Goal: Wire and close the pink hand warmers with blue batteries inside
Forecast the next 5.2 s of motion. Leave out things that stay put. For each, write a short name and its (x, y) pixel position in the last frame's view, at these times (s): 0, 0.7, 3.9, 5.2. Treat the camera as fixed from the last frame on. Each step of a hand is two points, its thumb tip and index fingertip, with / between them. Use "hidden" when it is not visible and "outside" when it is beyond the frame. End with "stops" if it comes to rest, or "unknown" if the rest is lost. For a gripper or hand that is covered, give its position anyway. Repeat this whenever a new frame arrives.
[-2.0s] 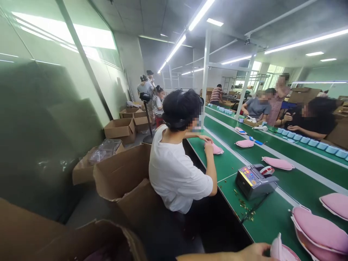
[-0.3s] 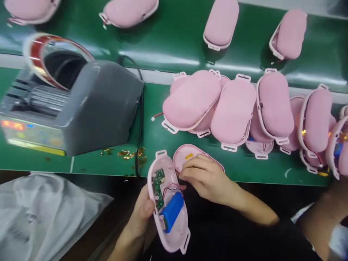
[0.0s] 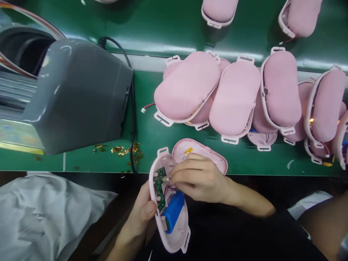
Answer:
pink hand warmer base with blue battery and circuit board: (169, 203) (172, 206) (175, 214) (185, 198)
pink padded hand warmer lid: (200, 157) (200, 157) (200, 157) (198, 183)
left hand: (152, 199)/(175, 171) (157, 204)/(174, 175) (160, 185)/(179, 192) (189, 219)/(176, 167)
right hand: (171, 180)/(168, 186) (169, 182)/(168, 187) (178, 175)/(177, 175) (211, 192)/(206, 188)

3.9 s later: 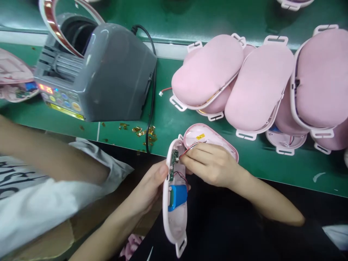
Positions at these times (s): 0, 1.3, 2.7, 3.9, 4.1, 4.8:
pink hand warmer base with blue battery and circuit board: (176, 196) (188, 184) (192, 187) (192, 202) (190, 211) (197, 160)
pink padded hand warmer lid: (210, 144) (204, 172) (218, 182) (213, 213) (211, 232) (202, 176)
left hand: (166, 166)/(183, 178) (189, 203)/(184, 154) (202, 209)/(193, 158) (200, 220)/(214, 183) (195, 238)/(218, 205) (182, 178)/(185, 150)
right hand: (184, 160)/(183, 161) (214, 184)/(209, 177) (208, 188)/(203, 174) (198, 208)/(203, 162) (208, 215)/(198, 167) (225, 183)/(227, 158)

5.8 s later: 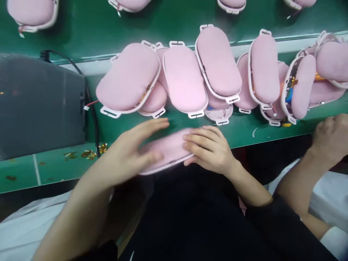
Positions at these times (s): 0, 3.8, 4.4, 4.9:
pink hand warmer base with blue battery and circuit board: (166, 164) (140, 164) (134, 162) (133, 162)
pink padded hand warmer lid: (167, 149) hidden (161, 152) (166, 153)

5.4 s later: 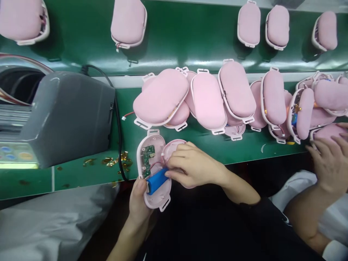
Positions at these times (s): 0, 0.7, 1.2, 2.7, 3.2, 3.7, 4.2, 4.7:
pink hand warmer base with blue battery and circuit board: (155, 172) (155, 173) (153, 176) outside outside outside hidden hidden
pink padded hand warmer lid: (181, 163) (193, 153) (190, 155) hidden hidden hidden hidden hidden
pink hand warmer base with blue battery and lit circuit board: (163, 104) (163, 104) (163, 104) (163, 104) (166, 101) (184, 172) (172, 155) (171, 163)
pink padded hand warmer lid: (161, 96) (161, 96) (161, 96) (161, 96) (165, 89) (182, 168) (181, 136) (171, 157)
right hand: (161, 173)/(168, 168) (166, 167)/(169, 164) (182, 152)/(179, 153) unknown

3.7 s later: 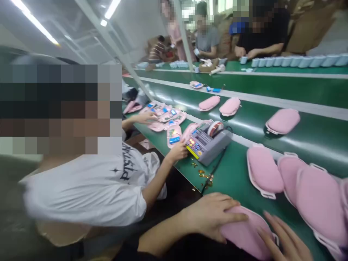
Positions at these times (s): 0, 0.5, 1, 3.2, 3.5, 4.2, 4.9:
pink hand warmer base with blue battery and lit circuit board: (247, 236) (244, 209) (248, 215) (234, 209) stops
pink padded hand warmer lid: (247, 230) (262, 200) (251, 210) (218, 195) (219, 196) (216, 193) (222, 191)
left hand: (226, 241)/(242, 215) (239, 216)/(235, 202) (253, 229)/(246, 204) (224, 201)/(224, 189) (225, 202)/(226, 188) (220, 195)/(226, 185) (226, 200)/(232, 184)
right hand: (249, 236)/(248, 215) (270, 221)/(266, 203) outside/(263, 215) (244, 196)/(238, 194) (239, 194)/(236, 196) (242, 194)/(235, 191) (240, 193)/(235, 194)

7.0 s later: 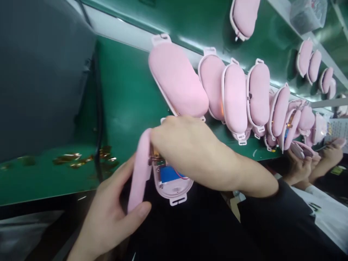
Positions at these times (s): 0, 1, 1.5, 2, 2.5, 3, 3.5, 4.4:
pink padded hand warmer lid: (140, 173) (137, 172) (138, 171) (135, 170) (126, 194) (109, 223) (137, 189) (127, 169)
left hand: (148, 197)/(150, 158) (142, 187)/(141, 155) (128, 188)/(138, 156) (119, 184)/(129, 185) (115, 181)/(128, 160) (89, 212)/(131, 142) (148, 185)/(109, 141) (148, 165)/(108, 126)
right hand: (164, 141)/(166, 149) (179, 162)/(171, 154) (185, 171)/(179, 172) (144, 171)/(140, 169) (155, 160)/(142, 163) (144, 169)/(135, 168) (154, 167)/(147, 172) (155, 157)/(161, 161)

